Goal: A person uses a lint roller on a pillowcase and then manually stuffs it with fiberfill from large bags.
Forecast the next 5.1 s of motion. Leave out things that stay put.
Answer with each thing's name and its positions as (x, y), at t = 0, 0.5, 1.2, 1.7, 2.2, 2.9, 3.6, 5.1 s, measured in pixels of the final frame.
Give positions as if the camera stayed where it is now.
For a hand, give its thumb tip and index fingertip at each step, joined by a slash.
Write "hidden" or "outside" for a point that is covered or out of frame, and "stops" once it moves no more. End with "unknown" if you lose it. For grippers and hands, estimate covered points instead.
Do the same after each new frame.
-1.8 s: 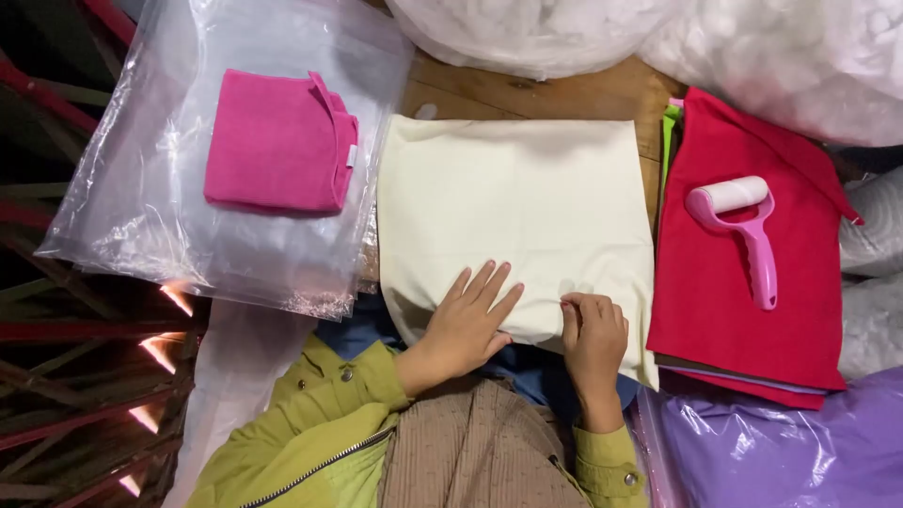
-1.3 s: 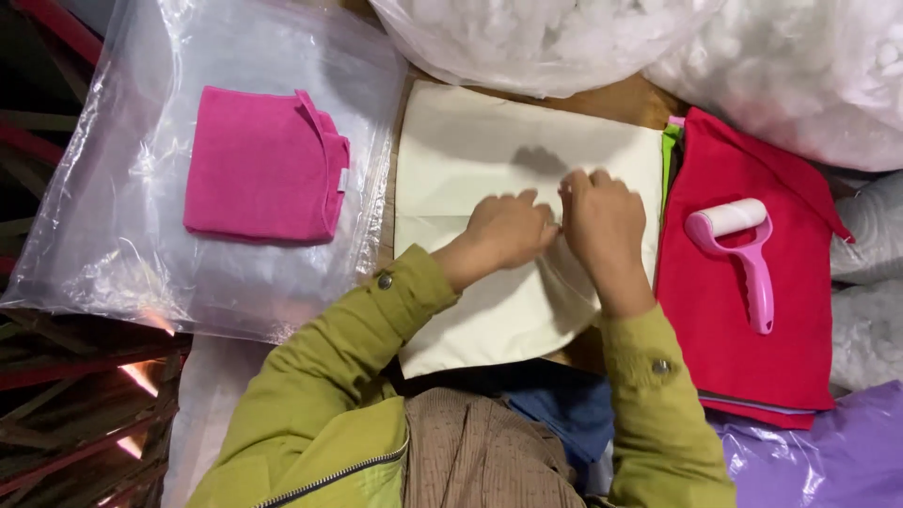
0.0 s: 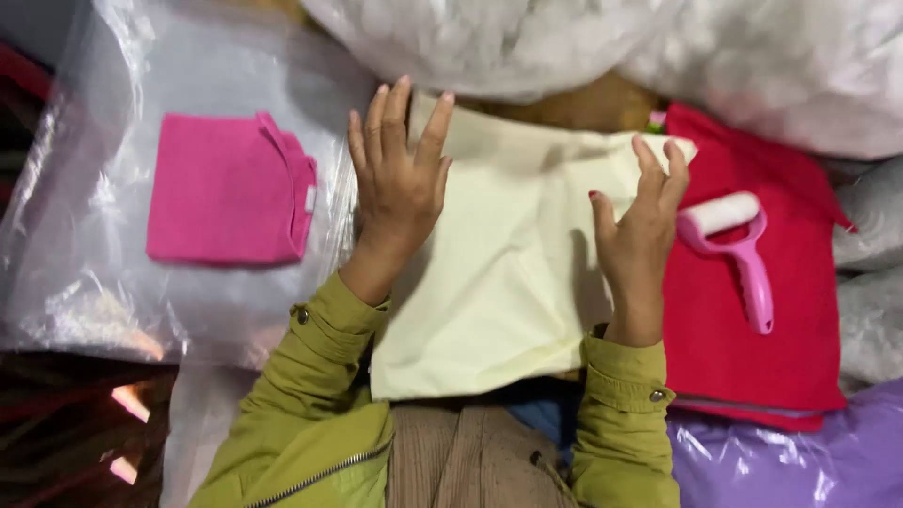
cream pillowcase: (505, 251) (507, 249) (521, 237) (522, 244) (525, 245) (529, 267) (517, 329) hidden
left hand: (448, 155)/(447, 98) (490, 421)/(491, 352) (419, 349)/(434, 331) (485, 363)/(475, 350) (493, 354)/(495, 354) (505, 383)/(502, 380) (495, 463)/(489, 440) (382, 261)/(377, 265)
right hand: (602, 194)/(638, 143) (552, 399)/(538, 364) (613, 332)/(609, 340) (507, 356)/(512, 321) (515, 352)/(514, 347) (516, 393)/(521, 395) (526, 438)/(532, 438) outside

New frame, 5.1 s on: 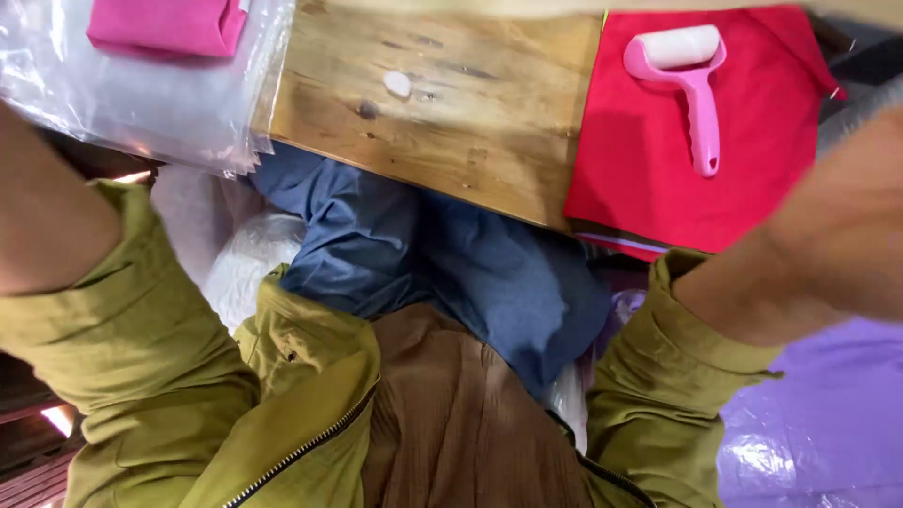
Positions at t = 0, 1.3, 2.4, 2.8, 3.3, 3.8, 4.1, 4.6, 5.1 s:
cream pillowcase: hidden outside (417, 21) (416, 27) (433, 82) (422, 88) (415, 86) (417, 74) (442, 69)
left hand: (270, 3)/outside (279, 61)/(271, 23) (396, 125)/(397, 135) (392, 99)/(394, 65) (314, 127)/(338, 122) (262, 47)/(326, 61) (305, 76)/(295, 58) (307, 96)/(311, 82) (339, 50)/(353, 45)
right hand: outside/(902, 126) (534, 107)/(557, 83) (465, 161)/(472, 148) (575, 139)/(561, 111) (578, 177)/(572, 175) (588, 155)/(580, 128) (556, 141)/(564, 116) (549, 139)/(546, 128) (589, 68)/(582, 73)

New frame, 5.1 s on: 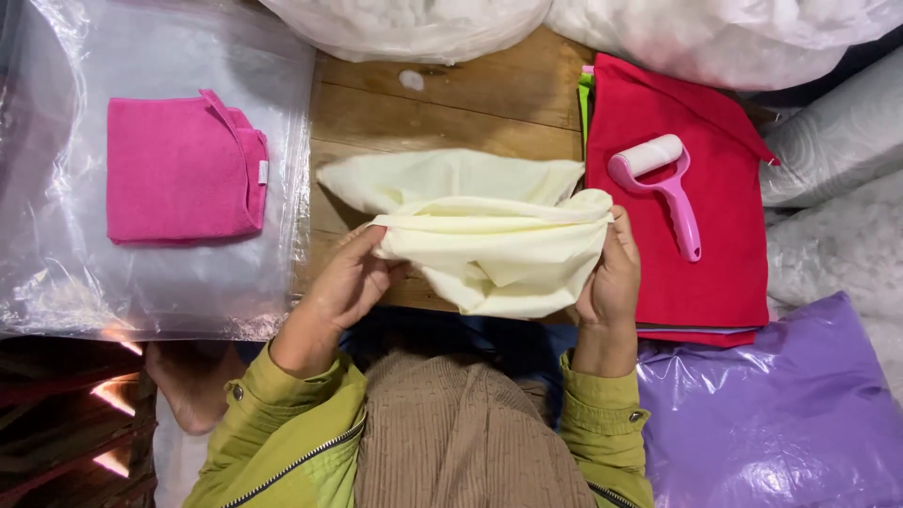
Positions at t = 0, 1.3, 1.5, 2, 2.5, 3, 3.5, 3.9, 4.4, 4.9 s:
cream pillowcase: (480, 230) (455, 218) (456, 219) (470, 209) (458, 215) (453, 205) (448, 216) (472, 242) (485, 211) (463, 225)
left hand: (383, 225)/(394, 218) (398, 250)/(397, 239) (408, 242)/(405, 242) (406, 240)/(410, 240) (410, 245)/(410, 241) (392, 237)/(394, 234) (352, 235)/(349, 226) (361, 206)/(378, 192) (343, 203)/(346, 211) (377, 239)/(379, 231)
right hand: (605, 217)/(599, 220) (536, 261)/(533, 255) (536, 260)/(526, 253) (541, 249)/(530, 230) (545, 253)/(529, 236) (542, 242)/(530, 222) (566, 258)/(568, 249) (603, 236)/(600, 216) (627, 247)/(624, 226) (574, 260)/(579, 225)

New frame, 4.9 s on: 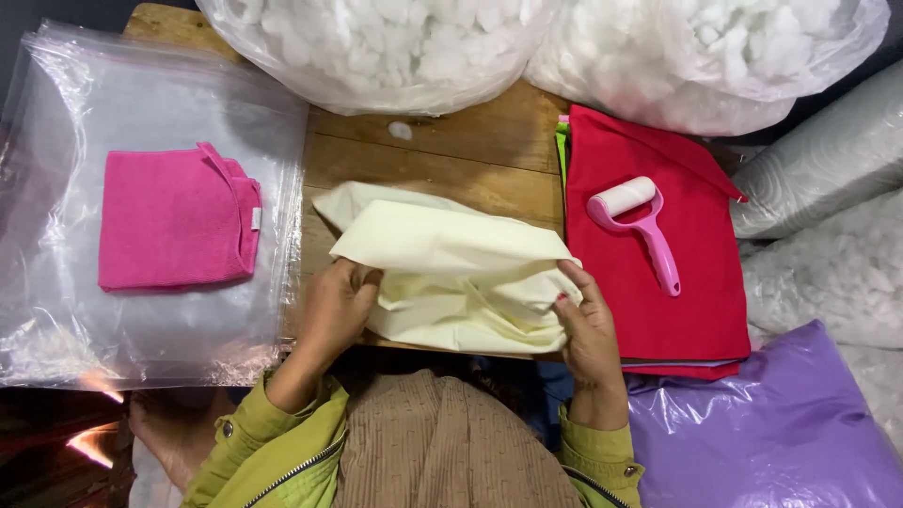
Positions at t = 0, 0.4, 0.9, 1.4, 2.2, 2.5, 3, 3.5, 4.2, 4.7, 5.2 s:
cream pillowcase: (454, 268) (469, 293) (456, 267) (476, 288) (451, 285) (451, 293) (456, 279) (467, 292) (452, 271) (457, 264) (453, 272)
left hand: (371, 284)/(373, 275) (311, 271)/(330, 243) (332, 262)/(342, 257) (341, 285)/(355, 247) (373, 293)/(376, 284) (377, 281)/(371, 280) (370, 278)/(367, 281) (340, 285)/(344, 273) (428, 281)/(432, 273) (384, 287)/(390, 270) (410, 269)/(409, 261)
right hand: (562, 300)/(565, 265) (612, 318)/(623, 308) (550, 305)/(575, 275) (613, 306)/(610, 266) (536, 302)/(531, 273) (530, 301)/(522, 288) (561, 292)/(560, 283) (601, 320)/(610, 309) (497, 274)/(492, 264) (522, 309)/(529, 286) (512, 289)/(514, 271)

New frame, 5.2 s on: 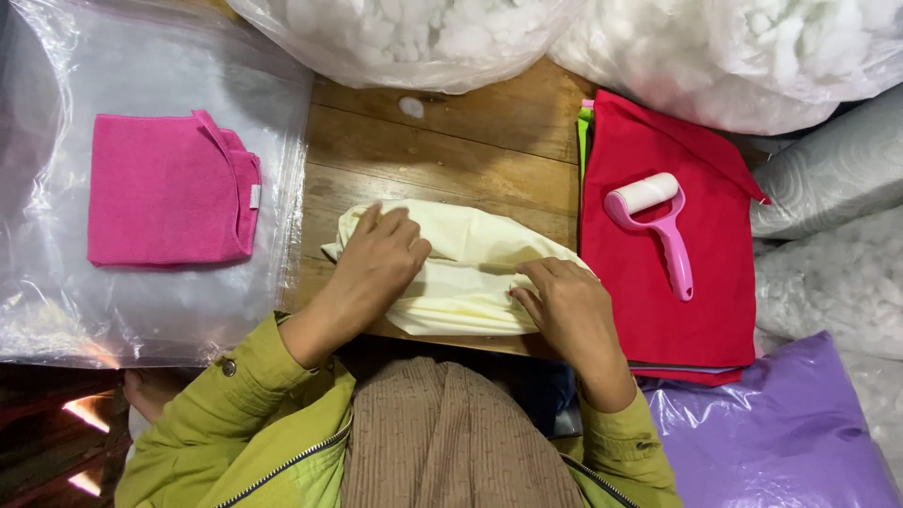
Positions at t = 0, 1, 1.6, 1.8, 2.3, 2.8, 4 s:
left hand: (413, 261)/(412, 253) (321, 247)/(328, 229) (369, 268)/(373, 206) (398, 269)/(403, 237) (389, 248)/(393, 234) (377, 268)/(379, 260) (386, 283)/(393, 255)
right hand: (520, 289)/(523, 270) (639, 292)/(640, 269) (558, 294)/(566, 263) (566, 283)/(572, 254) (541, 318)/(531, 306) (559, 279)/(558, 274) (485, 334)/(478, 302)

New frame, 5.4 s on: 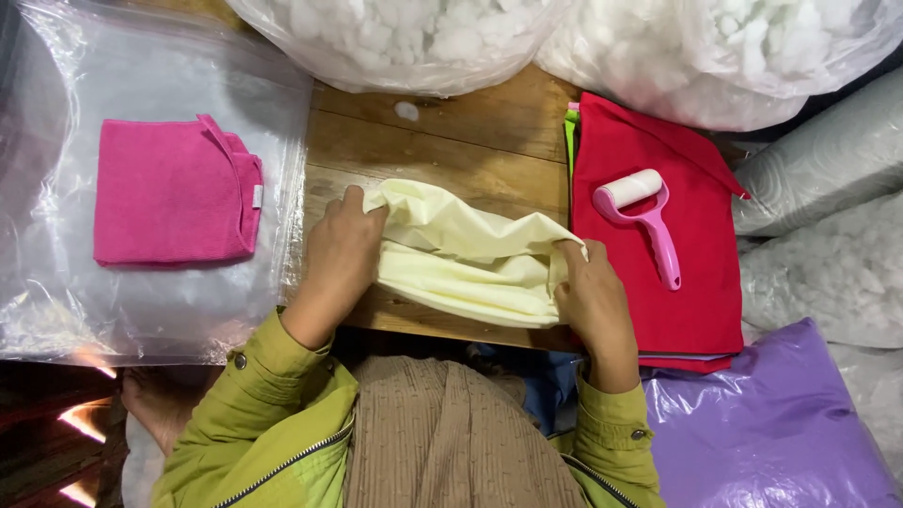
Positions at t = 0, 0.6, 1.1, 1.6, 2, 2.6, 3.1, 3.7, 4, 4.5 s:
cream pillowcase: (468, 257) (459, 239) (450, 241) stops
handful of white fiberfill: hidden hidden hidden hidden outside (457, 242) (456, 239) (448, 238) (435, 234) (437, 214)
left hand: (369, 234)/(376, 226) (391, 196)/(390, 198) (426, 196)/(415, 135) outside outside (428, 247)/(432, 235) (407, 234)/(414, 236) (416, 250)/(416, 239) (418, 264)/(417, 239) (404, 231)/(392, 226)
right hand: (567, 288)/(560, 246) (531, 241)/(523, 213) (484, 234)/(500, 163) outside outside (497, 274)/(488, 239) (504, 274)/(497, 260) (478, 255)/(473, 250) (467, 243)/(457, 226) (501, 240)/(497, 232)

